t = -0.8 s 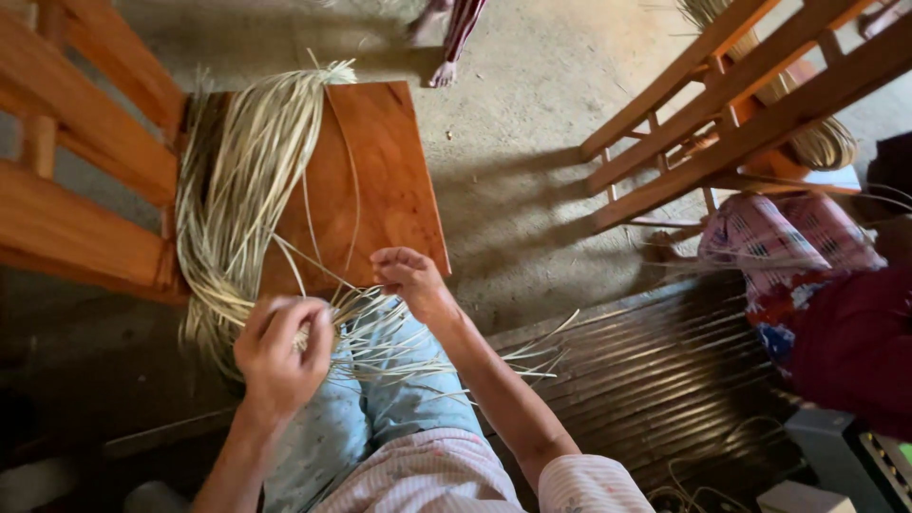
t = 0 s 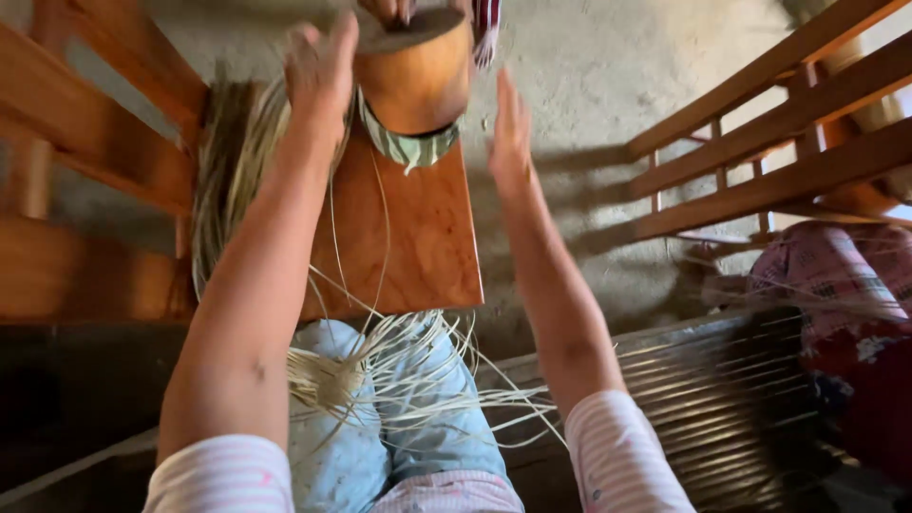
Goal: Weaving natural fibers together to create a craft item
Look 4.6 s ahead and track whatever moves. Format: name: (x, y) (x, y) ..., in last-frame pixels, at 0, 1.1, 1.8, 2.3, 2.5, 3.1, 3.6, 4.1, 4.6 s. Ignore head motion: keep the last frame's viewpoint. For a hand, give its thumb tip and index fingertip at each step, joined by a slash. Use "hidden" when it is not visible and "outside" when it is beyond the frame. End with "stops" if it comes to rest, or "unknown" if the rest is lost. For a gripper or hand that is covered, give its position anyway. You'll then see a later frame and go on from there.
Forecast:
round wooden block mold: (415, 71) (418, 104) (615, 234) (562, 270) (637, 264) (537, 276) (505, 302) (478, 291) hidden
left hand: (345, 33)/(328, 46) (370, 82)/(364, 82) (594, 244)/(566, 197) (546, 266)/(520, 246) (610, 266)/(600, 234) (515, 272)/(499, 279) (477, 277)/(465, 289) (498, 296)/(494, 295) (706, 389)/(715, 369)
right hand: (497, 97)/(495, 71) (492, 87)/(456, 78) (674, 211)/(652, 203) (596, 252)/(590, 238) (680, 261)/(669, 234) (551, 242)/(546, 244) (506, 272)/(513, 275) (492, 305)/(495, 301) (537, 250)/(535, 250)

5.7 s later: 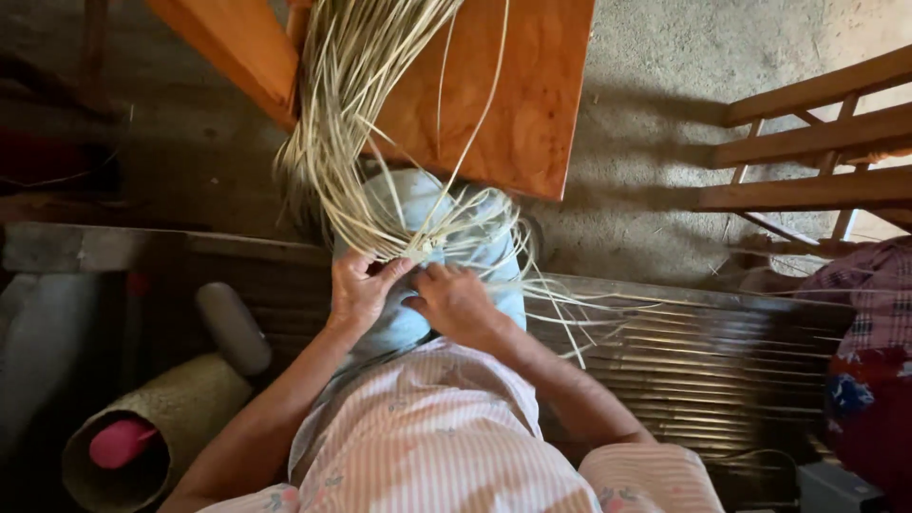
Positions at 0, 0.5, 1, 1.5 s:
left hand: (415, 256)/(400, 243) (412, 251)/(395, 263) (423, 236)/(405, 252) (414, 238)/(398, 238)
right hand: (411, 285)/(418, 277) (408, 238)/(421, 239) (415, 242)/(432, 251) (411, 289)/(416, 294)

